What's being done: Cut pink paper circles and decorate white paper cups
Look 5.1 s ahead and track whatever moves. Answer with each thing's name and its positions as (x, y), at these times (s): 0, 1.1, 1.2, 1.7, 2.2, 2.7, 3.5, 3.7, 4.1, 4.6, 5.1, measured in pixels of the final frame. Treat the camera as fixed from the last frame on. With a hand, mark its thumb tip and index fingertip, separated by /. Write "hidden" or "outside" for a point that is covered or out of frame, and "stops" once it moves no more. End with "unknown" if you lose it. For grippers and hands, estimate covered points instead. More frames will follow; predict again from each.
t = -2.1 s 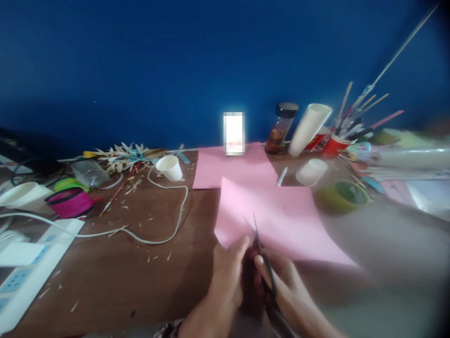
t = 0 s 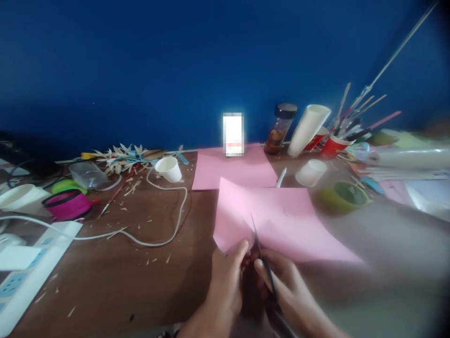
black-handled scissors: (262, 256) (262, 257) (262, 257) (258, 257) (265, 261) (274, 262) stops
left hand: (250, 239)/(249, 248) (249, 239)/(246, 244) (249, 239)/(244, 244) (232, 235)/(243, 236) (228, 217)/(232, 220) (236, 223)/(236, 224) (234, 225)/(234, 224) (233, 224)/(230, 223) (235, 226)/(231, 217) stops
right hand: (255, 260)/(253, 271) (256, 261)/(259, 276) (256, 261)/(258, 274) (248, 266)/(253, 274) (261, 271)/(266, 275) (268, 264)/(271, 278) (266, 271)/(272, 284) (265, 274)/(274, 287) (267, 274)/(272, 285) (266, 272)/(268, 281) (266, 271)/(269, 281)

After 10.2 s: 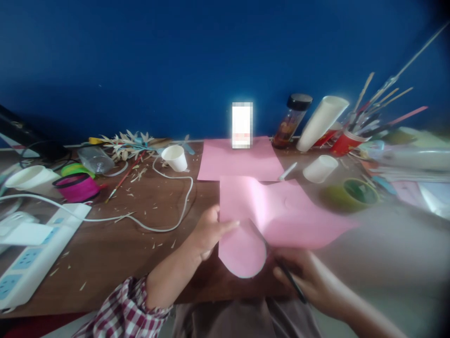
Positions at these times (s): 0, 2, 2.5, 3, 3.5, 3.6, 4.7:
black-handled scissors: (276, 260) (306, 279) (264, 239) stops
pink paper sheet with curved cut: (278, 215) (277, 213) (260, 219) (259, 225) (260, 225) (260, 225) (261, 220)
left hand: (243, 221)/(236, 211) (253, 186)/(248, 170) (212, 187)/(216, 186) (212, 207)/(209, 202) (229, 198)/(208, 173) (228, 200)/(204, 174) (215, 193)/(215, 187)
right hand: (271, 268)/(281, 280) (340, 331)/(314, 313) (262, 247)/(274, 259) (262, 246)/(273, 256) (260, 245)/(273, 254) (260, 245)/(273, 254) (263, 244)/(267, 253)

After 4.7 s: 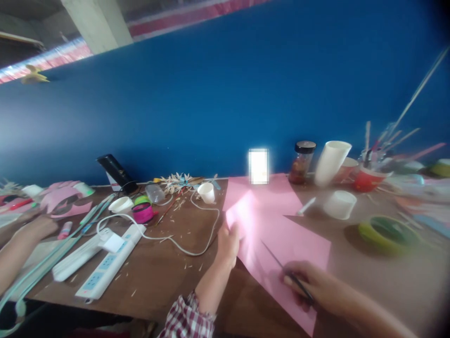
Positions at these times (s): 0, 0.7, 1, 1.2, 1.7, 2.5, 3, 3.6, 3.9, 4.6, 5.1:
black-handled scissors: (284, 269) (264, 253) (262, 255) (263, 255) (260, 254) (259, 247) stops
pink paper sheet with curved cut: (280, 252) (283, 249) (283, 249) (282, 249) (281, 248) (285, 242) (284, 238) (286, 236) (287, 236) (289, 237) (291, 239)
right hand: (281, 275)/(288, 289) (267, 246)/(259, 260) (266, 248)/(258, 266) (266, 250)/(259, 268) (264, 248)/(258, 267) (260, 243)/(255, 260) (258, 243)/(255, 259) (257, 243)/(255, 260) (257, 244)/(257, 261) stops

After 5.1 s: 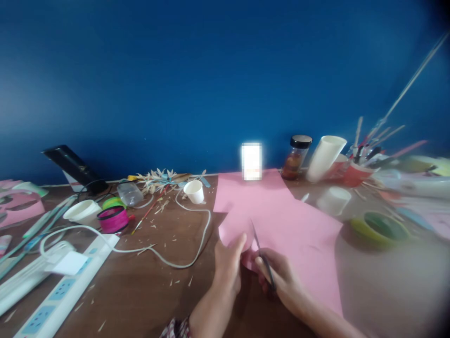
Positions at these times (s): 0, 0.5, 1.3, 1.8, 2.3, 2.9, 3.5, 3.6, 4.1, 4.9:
left hand: (247, 232)/(238, 229) (252, 234)/(246, 232) (251, 233)/(244, 231) (252, 233)/(243, 228) (251, 234)/(241, 228) (251, 234)/(243, 231) (253, 235)/(243, 227) (254, 236)/(244, 227) (255, 235)/(244, 227) (256, 237)/(247, 230)
right hand: (256, 255)/(256, 270) (258, 254)/(255, 264) (257, 254)/(256, 267) (259, 256)/(259, 267) (259, 255)/(256, 262) (260, 258)/(261, 268) (262, 257)/(262, 267) (263, 257)/(263, 267) (263, 257)/(261, 264) (264, 256)/(262, 263)

